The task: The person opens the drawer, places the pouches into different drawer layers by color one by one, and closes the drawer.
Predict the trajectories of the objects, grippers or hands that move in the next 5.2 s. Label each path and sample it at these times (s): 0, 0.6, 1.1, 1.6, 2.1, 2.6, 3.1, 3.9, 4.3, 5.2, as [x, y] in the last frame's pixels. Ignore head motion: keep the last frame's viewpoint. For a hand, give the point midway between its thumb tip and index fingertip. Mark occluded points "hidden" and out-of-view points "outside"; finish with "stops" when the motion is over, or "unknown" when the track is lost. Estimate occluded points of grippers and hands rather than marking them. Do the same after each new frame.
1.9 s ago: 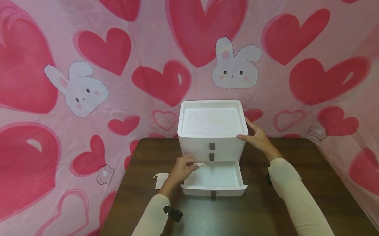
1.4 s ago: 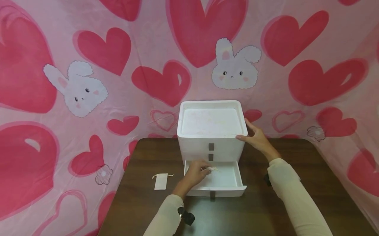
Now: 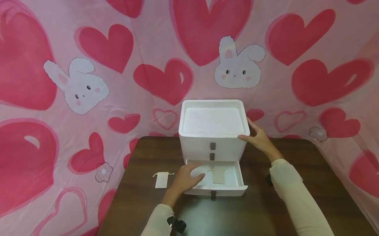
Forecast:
beige drawstring pouch: [162, 180] [162, 180] [162, 180] [162, 179] [162, 179] [161, 179] [160, 178] [166, 168] [178, 167] [202, 166]
left hand: [203, 170] [182, 167] [164, 172] [162, 181] [163, 182] [162, 183] [160, 182] [167, 171] [179, 170] [202, 169]

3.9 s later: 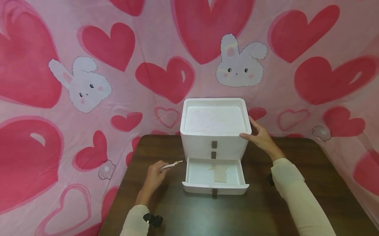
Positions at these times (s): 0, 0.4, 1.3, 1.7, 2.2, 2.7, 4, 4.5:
beige drawstring pouch: [168, 167] [179, 165] [204, 164] [204, 166] stops
left hand: [169, 169] [181, 168] [203, 167] [203, 170] [207, 170] [202, 169] [178, 164] [195, 195]

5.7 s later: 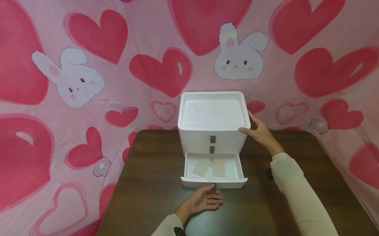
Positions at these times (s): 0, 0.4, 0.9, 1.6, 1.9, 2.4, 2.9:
white plastic drawer with brown tab: [213, 172] [213, 173] [212, 171] [212, 164] [212, 161] [212, 159] [212, 156]
left hand: [219, 192] [221, 192] [220, 190] [220, 177] [219, 171] [218, 166] [217, 162]

